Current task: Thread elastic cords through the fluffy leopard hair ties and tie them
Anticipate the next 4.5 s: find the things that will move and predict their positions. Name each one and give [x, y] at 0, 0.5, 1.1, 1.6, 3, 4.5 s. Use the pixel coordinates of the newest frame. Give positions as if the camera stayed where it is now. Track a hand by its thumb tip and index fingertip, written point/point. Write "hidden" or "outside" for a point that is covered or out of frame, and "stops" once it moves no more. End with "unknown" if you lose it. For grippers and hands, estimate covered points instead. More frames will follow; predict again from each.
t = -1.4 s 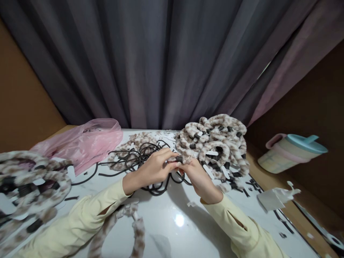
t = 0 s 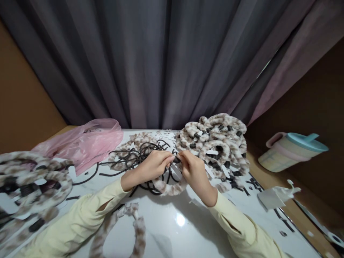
fluffy leopard hair tie: [170, 181] [171, 182] [188, 189] [189, 191] [176, 199] [179, 195]
black elastic cord: [176, 158] [178, 165] [186, 174] [188, 176] [181, 182] [181, 172]
left hand: [174, 157]/[170, 167] [175, 161]/[174, 167] [179, 174]/[179, 177] [181, 182]/[182, 183] [181, 172]/[179, 181] [180, 165]/[178, 172]
right hand: [181, 157]/[178, 164] [178, 160]/[180, 167] [183, 171]/[182, 173] [183, 173]/[181, 174] [188, 178]/[180, 182] [190, 174]/[184, 169]

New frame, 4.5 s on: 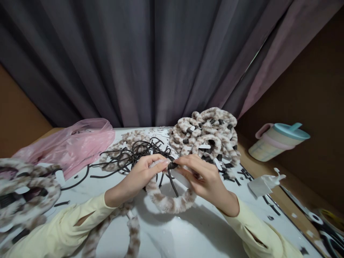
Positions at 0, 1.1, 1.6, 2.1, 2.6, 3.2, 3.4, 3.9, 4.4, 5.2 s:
fluffy leopard hair tie: [170, 192] [168, 193] [171, 198] [171, 197] [168, 187] [168, 186] [168, 184] [167, 188] [168, 184] [171, 184]
left hand: [171, 161]/[170, 169] [169, 163]/[167, 170] [172, 167]/[173, 175] [172, 167]/[172, 175] [168, 167]/[171, 174] [172, 166]/[172, 171] [172, 166]/[171, 167] [174, 167]/[167, 181] [173, 165]/[165, 180] [173, 168]/[165, 184]
right hand: [180, 170]/[174, 165] [180, 174]/[168, 172] [178, 170]/[173, 171] [177, 175]/[169, 168] [175, 171]/[169, 173] [182, 170]/[173, 161] [181, 172]/[173, 163] [181, 173]/[168, 163] [179, 168]/[170, 165] [178, 168]/[174, 164]

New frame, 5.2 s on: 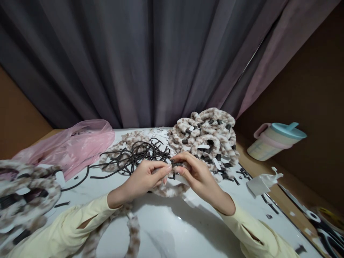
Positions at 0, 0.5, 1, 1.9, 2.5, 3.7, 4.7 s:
fluffy leopard hair tie: [170, 183] [169, 185] [166, 187] [168, 182] [166, 209] [170, 208] [169, 206]
black elastic cord: [176, 166] [179, 169] [174, 164] [178, 168] [176, 188] [178, 191] [179, 190]
left hand: [172, 167]/[164, 183] [175, 172]/[166, 185] [170, 166]/[162, 174] [173, 168]/[169, 177] [176, 186]/[179, 197] [177, 190]/[177, 199] [177, 190]/[180, 196]
right hand: [177, 167]/[173, 164] [176, 170]/[175, 171] [181, 169]/[171, 162] [181, 168]/[174, 171] [173, 189]/[171, 191] [185, 195]/[177, 192] [182, 191]/[176, 190]

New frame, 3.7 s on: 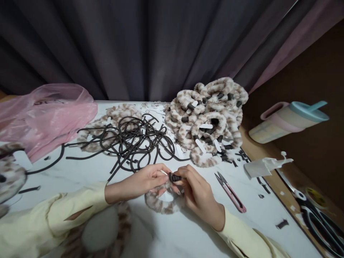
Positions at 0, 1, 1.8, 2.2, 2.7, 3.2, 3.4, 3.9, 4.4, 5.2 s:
fluffy leopard hair tie: [164, 196] [163, 193] [163, 193] [162, 194] [162, 194] [167, 193] [166, 192] [171, 190] [165, 190] [162, 194]
left hand: [175, 177]/[173, 184] [174, 176]/[176, 181] [174, 178]/[172, 179] [172, 176]/[167, 183] [173, 178]/[167, 187] [171, 180]/[167, 190] [170, 180]/[168, 187] [164, 188]/[168, 189] [169, 180]/[168, 186] [171, 176]/[163, 184]
right hand: [183, 181]/[174, 178] [180, 177]/[172, 176] [180, 180]/[172, 177] [183, 179]/[168, 176] [179, 180]/[170, 174] [179, 179]/[174, 180] [179, 178]/[174, 175] [180, 181]/[174, 180] [181, 178]/[173, 177] [187, 179]/[169, 171]

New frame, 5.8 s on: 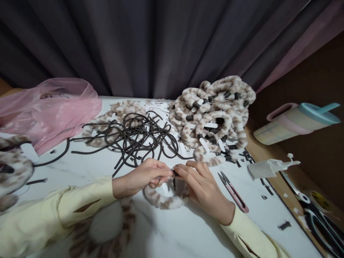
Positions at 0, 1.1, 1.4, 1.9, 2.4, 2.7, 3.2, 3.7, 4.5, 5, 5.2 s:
fluffy leopard hair tie: [166, 191] [167, 190] [167, 190] [168, 190] [172, 188] [167, 188] [163, 194] [165, 192] [172, 190] [171, 181] [176, 172]
left hand: [174, 173]/[164, 181] [174, 171]/[165, 178] [175, 173]/[168, 179] [174, 177]/[170, 184] [171, 180]/[171, 184] [177, 176]/[176, 174] [181, 186]/[187, 178] [179, 174]/[173, 186] [178, 171]/[172, 183] [178, 167]/[178, 174] [179, 164]/[178, 174]
right hand: [188, 177]/[175, 171] [188, 189]/[175, 182] [188, 177]/[173, 176] [177, 176]/[173, 170] [181, 177]/[184, 161] [183, 177]/[186, 162] [181, 183]/[178, 166] [178, 181]/[181, 170] [180, 178]/[180, 189] [176, 183]/[179, 187] [173, 185]/[177, 193]

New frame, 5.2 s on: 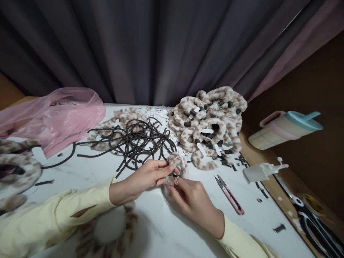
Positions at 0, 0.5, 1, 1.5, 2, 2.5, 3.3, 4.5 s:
fluffy leopard hair tie: [174, 174] [181, 170] [178, 170] [177, 168] stops
black elastic cord: [176, 176] [171, 177] [168, 177] [168, 178] [167, 177] [167, 177] [167, 176] [165, 170]
pink thread snips: [230, 195] [226, 191] [226, 191] [184, 188] [184, 191] [181, 190] [179, 189] [178, 183]
right hand: [172, 186]/[176, 194] [212, 186]/[215, 192] [228, 194]/[223, 190] [187, 192]/[184, 180] [184, 193]/[186, 198] [183, 193]/[182, 189] [180, 192]/[178, 186] [180, 190]/[179, 193]

